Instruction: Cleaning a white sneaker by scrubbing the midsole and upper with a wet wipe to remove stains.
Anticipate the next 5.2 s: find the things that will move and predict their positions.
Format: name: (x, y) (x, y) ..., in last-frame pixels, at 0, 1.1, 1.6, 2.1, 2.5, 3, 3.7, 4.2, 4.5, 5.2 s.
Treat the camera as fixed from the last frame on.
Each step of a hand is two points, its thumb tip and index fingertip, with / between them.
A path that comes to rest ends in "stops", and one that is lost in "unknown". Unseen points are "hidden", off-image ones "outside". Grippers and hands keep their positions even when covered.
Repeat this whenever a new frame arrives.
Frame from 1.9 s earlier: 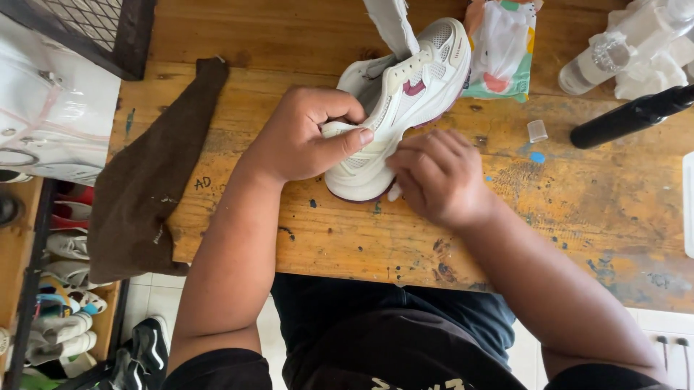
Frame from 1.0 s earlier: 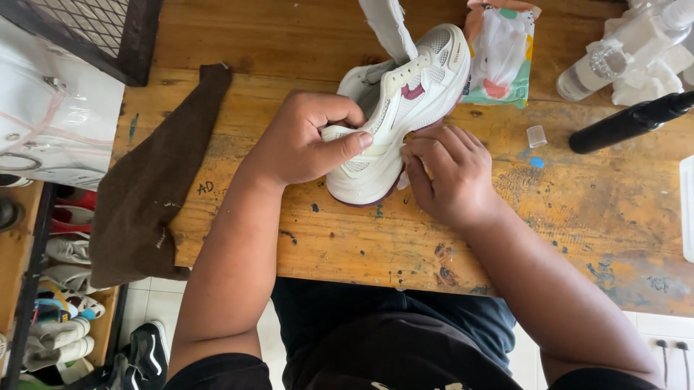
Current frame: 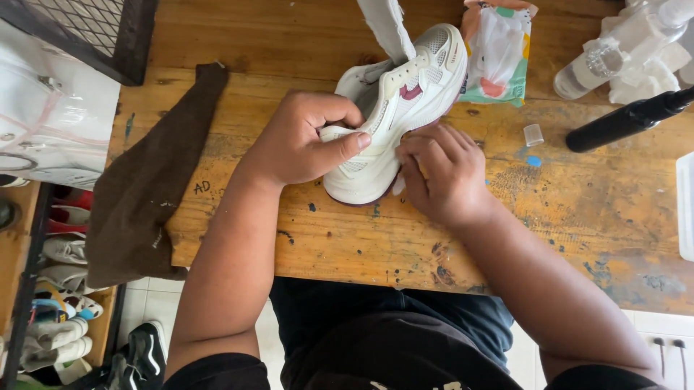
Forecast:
small white wet wipe: (399, 184) hidden (384, 200) (386, 199) (387, 198) (388, 197) (389, 195) stops
right hand: (405, 153)/(404, 151) (388, 172)/(389, 172) (385, 177)/(384, 175) (390, 174)/(389, 174) (380, 183)/(377, 181) (389, 177)/(389, 170) (391, 173)/(391, 168) (389, 178)/(389, 172) (395, 170)/(395, 167) (392, 172)/(390, 171)

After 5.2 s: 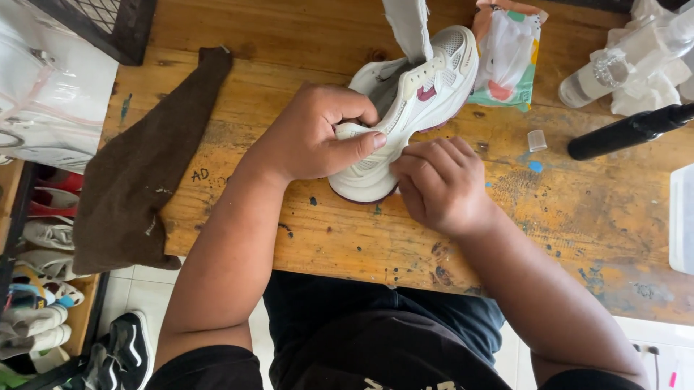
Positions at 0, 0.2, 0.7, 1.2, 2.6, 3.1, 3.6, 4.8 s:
small white wet wipe: (398, 188) (398, 189) (398, 191) hidden (406, 176) (416, 165) (423, 163) (402, 192)
right hand: (402, 169)/(399, 168) (384, 188)/(381, 185) (402, 171)/(401, 169) (383, 191)/(379, 186) (414, 156)/(415, 156) (428, 138)/(427, 140) (433, 134)/(432, 139) (398, 176)/(399, 175)

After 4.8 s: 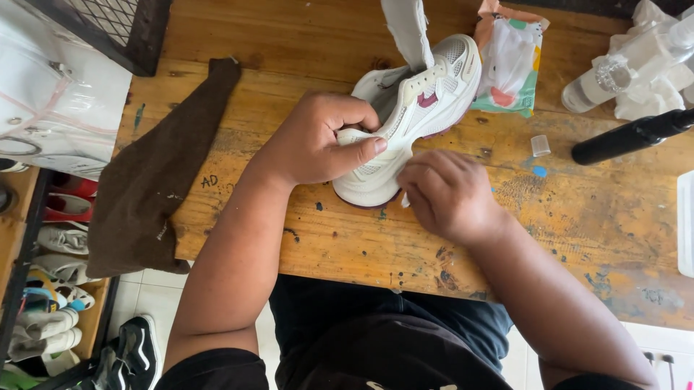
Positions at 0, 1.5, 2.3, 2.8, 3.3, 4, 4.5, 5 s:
small white wet wipe: (406, 198) (393, 195) (401, 191) (375, 208) (370, 207) (382, 207) (374, 213) (372, 213)
right hand: (402, 182)/(403, 181) (393, 188)/(396, 185) (409, 182)/(410, 186) (381, 200)/(379, 207) (378, 204)/(376, 212) (391, 202)/(393, 205) (380, 202)/(378, 206) (380, 203)/(378, 209)

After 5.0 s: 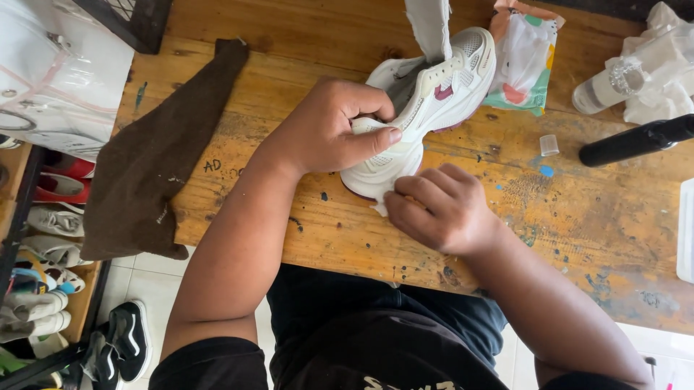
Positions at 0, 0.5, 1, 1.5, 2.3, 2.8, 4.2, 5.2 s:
small white wet wipe: (382, 204) (382, 203) (413, 180) (426, 160) (448, 156) (436, 163) (388, 207) (392, 206)
left hand: (391, 130)/(395, 134) (390, 130)/(394, 134) (390, 128)/(393, 132) (387, 128)/(390, 130) (392, 123)/(390, 130) (384, 114)/(379, 122) (389, 122)/(374, 128) (392, 123)/(373, 132)
right hand: (391, 194)/(388, 201) (387, 195)/(385, 199) (421, 174)/(421, 177) (437, 164)/(433, 155) (460, 141)/(465, 141) (445, 147)/(450, 142) (387, 185)/(391, 193) (397, 185)/(398, 193)

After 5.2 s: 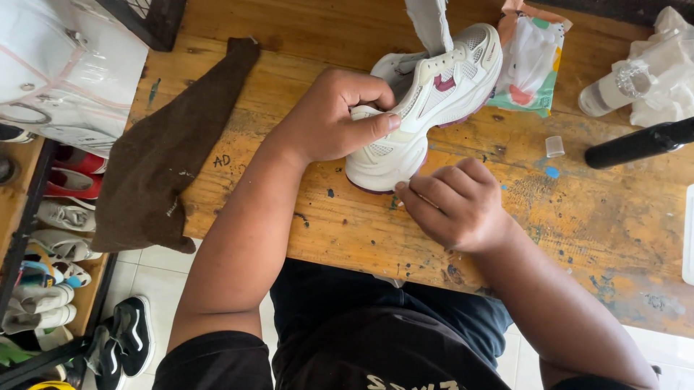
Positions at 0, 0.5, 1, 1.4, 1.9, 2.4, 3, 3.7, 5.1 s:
right hand: (404, 181)/(404, 189) (394, 187)/(395, 189) (386, 183)/(391, 195) (389, 184)/(391, 193) (394, 185)/(396, 191) (401, 182)/(402, 192) (396, 187)/(400, 194) (402, 187)/(406, 193) (406, 183)/(408, 194)

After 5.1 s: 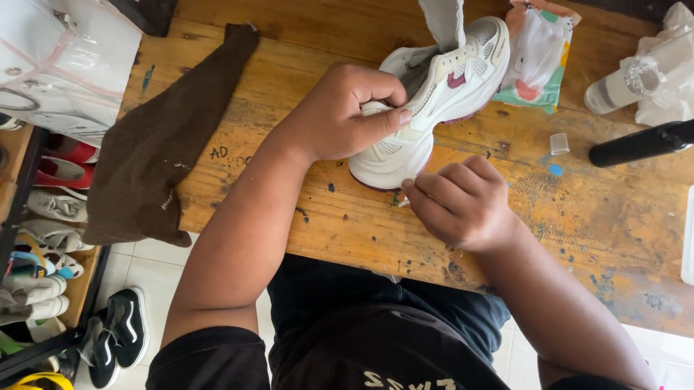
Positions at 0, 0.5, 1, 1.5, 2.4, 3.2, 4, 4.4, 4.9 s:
white sneaker with purple accents: (429, 101) (430, 101) (430, 102) (429, 102) (430, 101) (430, 100) (432, 96) (442, 82) (437, 64)
small white wet wipe: (404, 200) (397, 200) hidden hidden (393, 202) (390, 200) (447, 178) (460, 164) (481, 139)
left hand: (410, 115)/(391, 125) (411, 114)/(392, 124) (413, 115)/(393, 125) (409, 115)/(391, 125) (411, 115)/(392, 125) (411, 116)/(391, 126) (408, 107)/(387, 123) (409, 87)/(400, 110) (407, 74)/(402, 96)
right hand: (410, 180)/(412, 190) (399, 180)/(410, 193) (390, 181)/(394, 191) (392, 181)/(394, 192) (395, 180)/(404, 194) (390, 180)/(402, 195) (467, 156)/(468, 159) (475, 143)/(474, 141) (503, 138)/(485, 137)

